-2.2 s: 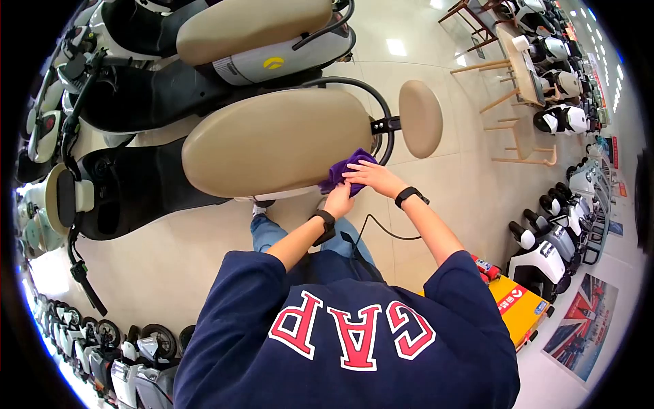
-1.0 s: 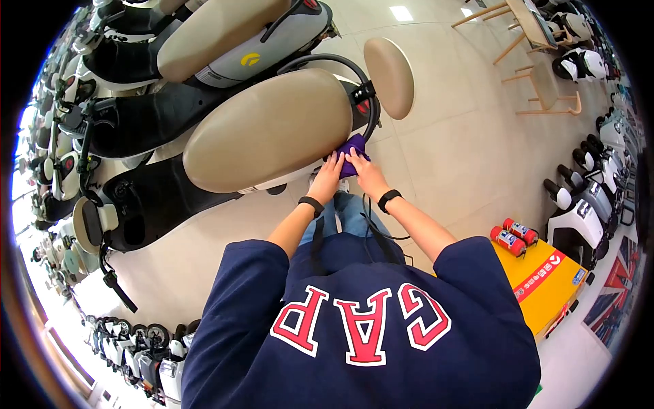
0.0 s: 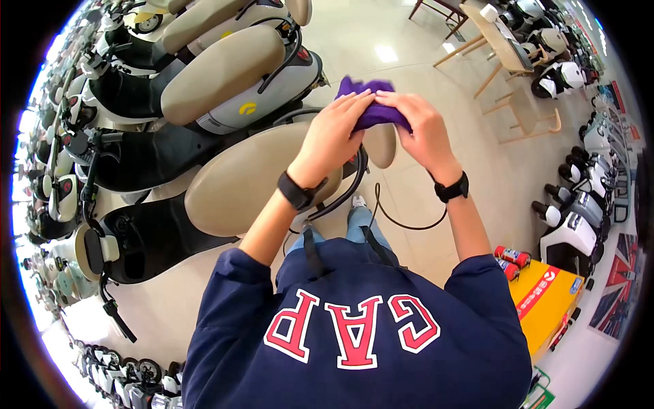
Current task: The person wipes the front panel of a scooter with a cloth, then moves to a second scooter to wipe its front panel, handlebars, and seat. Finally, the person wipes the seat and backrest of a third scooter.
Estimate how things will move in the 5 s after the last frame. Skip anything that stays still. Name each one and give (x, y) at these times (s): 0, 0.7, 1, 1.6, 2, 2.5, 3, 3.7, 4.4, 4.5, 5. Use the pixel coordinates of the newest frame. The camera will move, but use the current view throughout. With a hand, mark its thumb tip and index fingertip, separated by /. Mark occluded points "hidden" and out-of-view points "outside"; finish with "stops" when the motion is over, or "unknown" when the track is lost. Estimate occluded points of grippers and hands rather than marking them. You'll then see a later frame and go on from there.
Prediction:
purple cleaning cloth: (370, 105) (385, 118) (382, 102) (390, 120) (381, 122) (366, 122) (376, 123) (392, 138) (394, 129) (395, 141) (396, 134)
left hand: (358, 129)/(375, 95) (396, 160)/(397, 121) (383, 115)/(384, 86) (394, 158)/(403, 123) (495, 198)/(501, 186) (611, 217)/(600, 217) (629, 163)/(628, 177) (416, 134)/(396, 118) (414, 136)/(384, 112) (412, 147)/(381, 126) (410, 137)/(384, 131)
right hand: (400, 118)/(383, 99) (400, 146)/(385, 106) (386, 113)/(369, 86) (407, 146)/(395, 110) (396, 140)/(378, 113) (375, 125)/(353, 115) (388, 127)/(374, 127) (410, 123)/(406, 137) (409, 124)/(399, 134) (407, 135)/(397, 146) (406, 129)/(403, 143)

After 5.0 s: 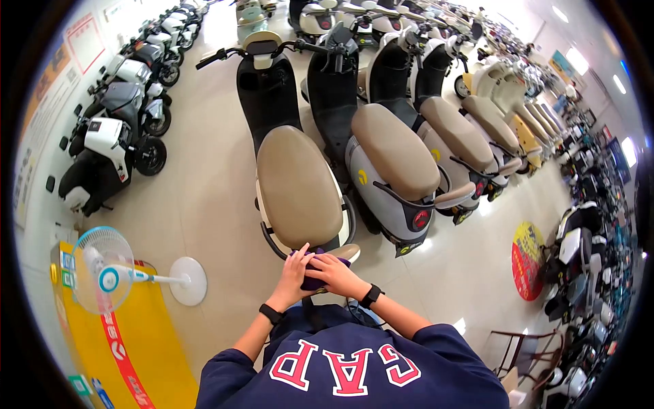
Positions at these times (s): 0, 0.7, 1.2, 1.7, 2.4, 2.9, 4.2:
purple cleaning cloth: (316, 270) (343, 261) (334, 266) (320, 267) (344, 239) (355, 231) (357, 206)
left hand: (317, 289)/(314, 253) (353, 270)/(351, 243) (340, 278)/(333, 246) (336, 277)/(317, 251) (362, 241)/(344, 225) (367, 238)/(348, 226) (359, 214)/(353, 201)
right hand: (324, 284)/(306, 273) (361, 267)/(344, 259) (350, 271)/(329, 264) (341, 272)/(319, 272) (369, 225)/(356, 230) (370, 223)/(355, 229) (370, 208)/(357, 204)

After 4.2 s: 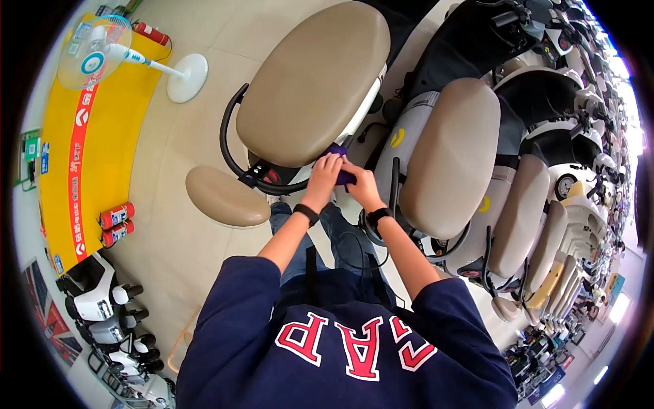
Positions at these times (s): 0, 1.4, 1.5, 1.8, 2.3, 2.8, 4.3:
purple cleaning cloth: (339, 166) (306, 203) (309, 229) (370, 282) (434, 308) (450, 305) (452, 308)
left hand: (333, 176)/(341, 158) (298, 223)/(312, 203) (304, 238)/(316, 221) (358, 276)/(387, 265) (414, 307)/(446, 311) (444, 301)/(467, 299) (444, 309)/(464, 305)
right hand: (350, 182)/(341, 165) (311, 225)/(306, 208) (318, 242)/(310, 227) (376, 290)/(381, 277) (422, 320)/(436, 312) (450, 317)/(462, 311) (444, 313)/(459, 308)

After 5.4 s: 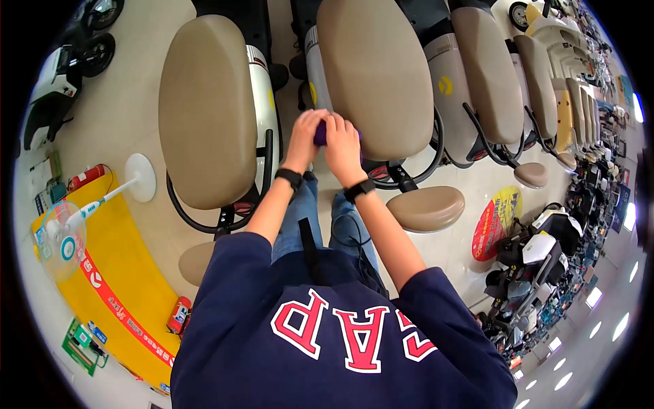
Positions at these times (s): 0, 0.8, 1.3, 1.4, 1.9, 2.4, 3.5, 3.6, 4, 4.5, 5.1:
purple cleaning cloth: (325, 132) (346, 160) (388, 180) (388, 180) (390, 195) (428, 230) (466, 148) (445, 151) (449, 137) (442, 113) (438, 165)
left hand: (318, 133)/(326, 113) (343, 171)/(352, 148) (375, 189)/(385, 171) (372, 191)/(384, 174) (388, 208)/(391, 190) (416, 233)/(422, 220) (455, 168)/(459, 149) (436, 170)/(436, 152) (449, 155)/(447, 136) (447, 127)/(443, 111) (438, 185)/(438, 167)
right hand: (331, 138)/(327, 116) (356, 182)/(351, 165) (385, 202)/(381, 188) (383, 202)/(383, 186) (400, 218)/(395, 203) (435, 237)/(432, 228) (477, 162)/(470, 155) (457, 164)/(449, 157) (463, 146)/(457, 139) (456, 120)/(450, 109) (442, 180)/(431, 162)

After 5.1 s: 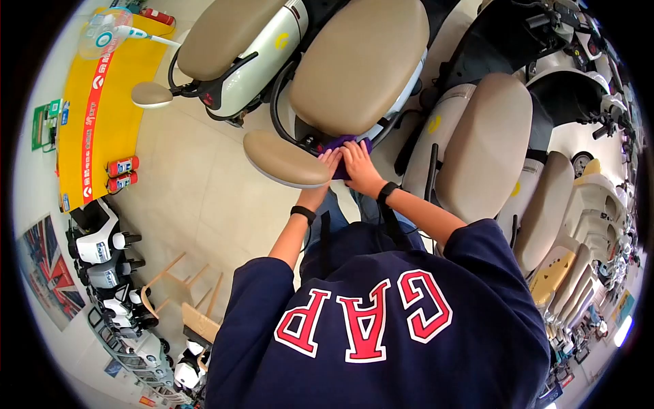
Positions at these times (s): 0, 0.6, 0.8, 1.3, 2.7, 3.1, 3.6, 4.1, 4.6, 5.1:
purple cleaning cloth: (345, 155) (357, 154) (387, 141) (347, 101) (358, 55) (321, 85) (365, 73) (315, 62) (378, 57) (332, 56)
left hand: (330, 172)/(339, 152) (352, 174)/(358, 147) (379, 157)/(387, 131) (355, 124)/(342, 109) (358, 75)/(355, 55) (332, 108)/(327, 103) (370, 97)/(362, 83) (319, 86)/(308, 69) (374, 81)/(377, 60) (331, 80)/(319, 67)
right hand: (345, 180)/(341, 148) (373, 163)/(357, 144) (401, 151)/(387, 129) (347, 124)/(340, 103) (370, 73)/(359, 47) (325, 102)/(307, 82) (368, 94)/(364, 66) (323, 82)/(302, 60) (387, 82)/(379, 46) (332, 75)/(320, 48)

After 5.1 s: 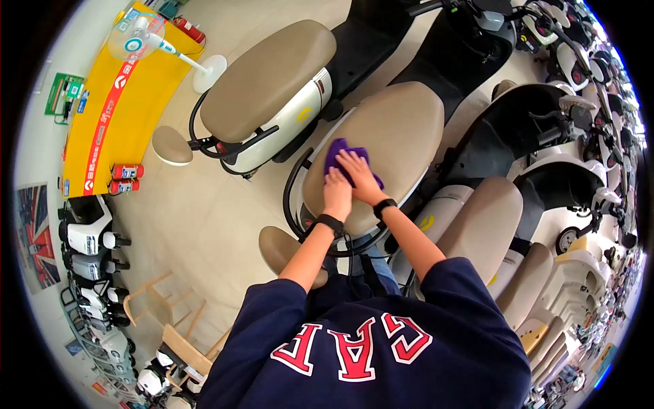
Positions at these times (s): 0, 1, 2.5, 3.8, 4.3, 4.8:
purple cleaning cloth: (347, 164) (414, 275) (438, 367) (409, 344) (426, 367) (453, 349)
left hand: (342, 186)/(334, 169) (404, 270)/(404, 266) (434, 363)/(449, 360) (388, 346)/(408, 336) (413, 366)/(433, 354) (444, 347)/(451, 338)
right hand: (344, 184)/(338, 156) (407, 273)/(414, 258) (431, 368)/(449, 364) (402, 348)/(411, 339) (423, 372)/(434, 359) (456, 353)/(455, 345)

